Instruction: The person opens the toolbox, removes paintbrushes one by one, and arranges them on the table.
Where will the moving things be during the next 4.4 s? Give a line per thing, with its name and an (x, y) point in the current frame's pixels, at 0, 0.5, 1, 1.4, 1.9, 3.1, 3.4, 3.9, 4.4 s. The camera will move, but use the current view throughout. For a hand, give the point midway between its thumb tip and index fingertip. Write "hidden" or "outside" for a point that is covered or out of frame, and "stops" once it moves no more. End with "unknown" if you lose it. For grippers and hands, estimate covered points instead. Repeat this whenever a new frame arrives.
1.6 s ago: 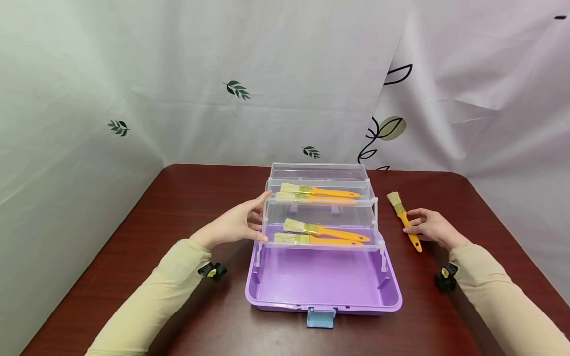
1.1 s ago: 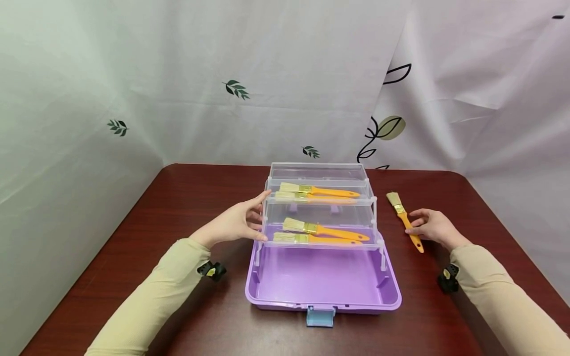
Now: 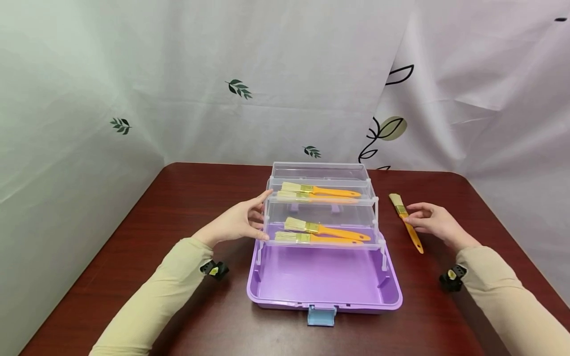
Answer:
right hand: (406, 215) (390, 214) (383, 203) (368, 183) (338, 173) (318, 193) stops

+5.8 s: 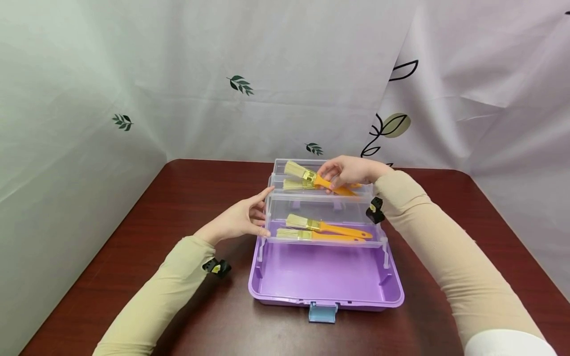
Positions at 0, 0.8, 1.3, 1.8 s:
orange-handled paintbrush: (322, 181) (323, 161) (334, 150) (344, 150)
right hand: (322, 183) (321, 165) (329, 154) (339, 155)

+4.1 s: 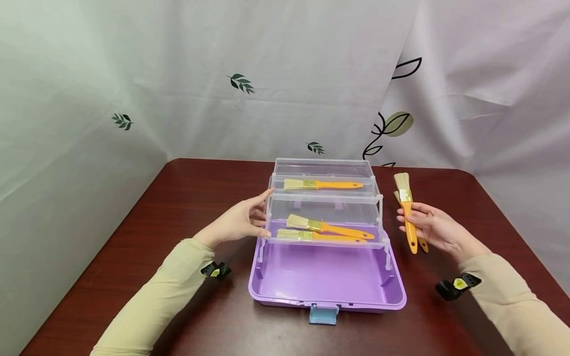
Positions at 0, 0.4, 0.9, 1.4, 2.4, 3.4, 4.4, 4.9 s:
orange-handled paintbrush: (407, 210) (423, 209) (437, 209) (435, 211) (431, 215) hidden (422, 218) (422, 219)
right hand: (406, 212) (422, 211) (436, 210) unknown

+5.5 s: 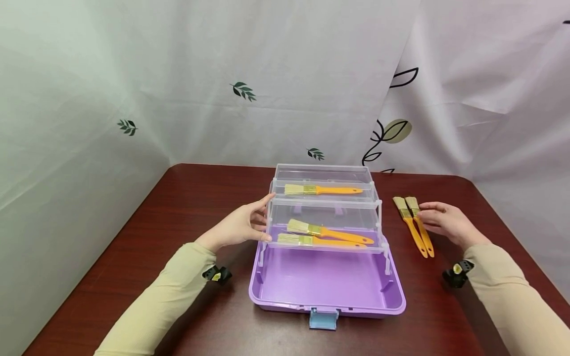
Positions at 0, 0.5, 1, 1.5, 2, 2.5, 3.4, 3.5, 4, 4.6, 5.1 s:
right hand: (416, 212) (408, 202) (395, 199) (386, 191) (372, 181) (338, 187) (326, 191) (326, 191) (326, 190) (324, 193) (324, 195)

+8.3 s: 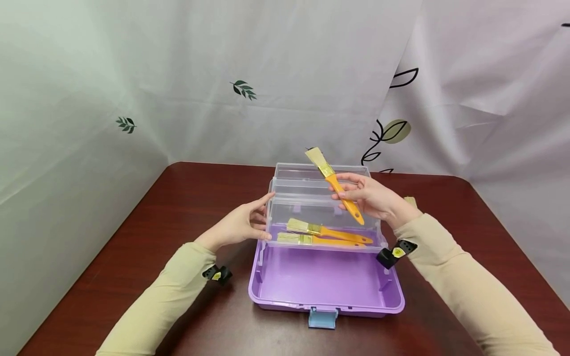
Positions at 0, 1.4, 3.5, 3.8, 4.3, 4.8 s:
orange-handled paintbrush: (335, 184) (367, 186) (442, 216) (440, 221) (436, 225) (432, 225)
right hand: (332, 187) (365, 189) (442, 217) (438, 225) (438, 228) (434, 228)

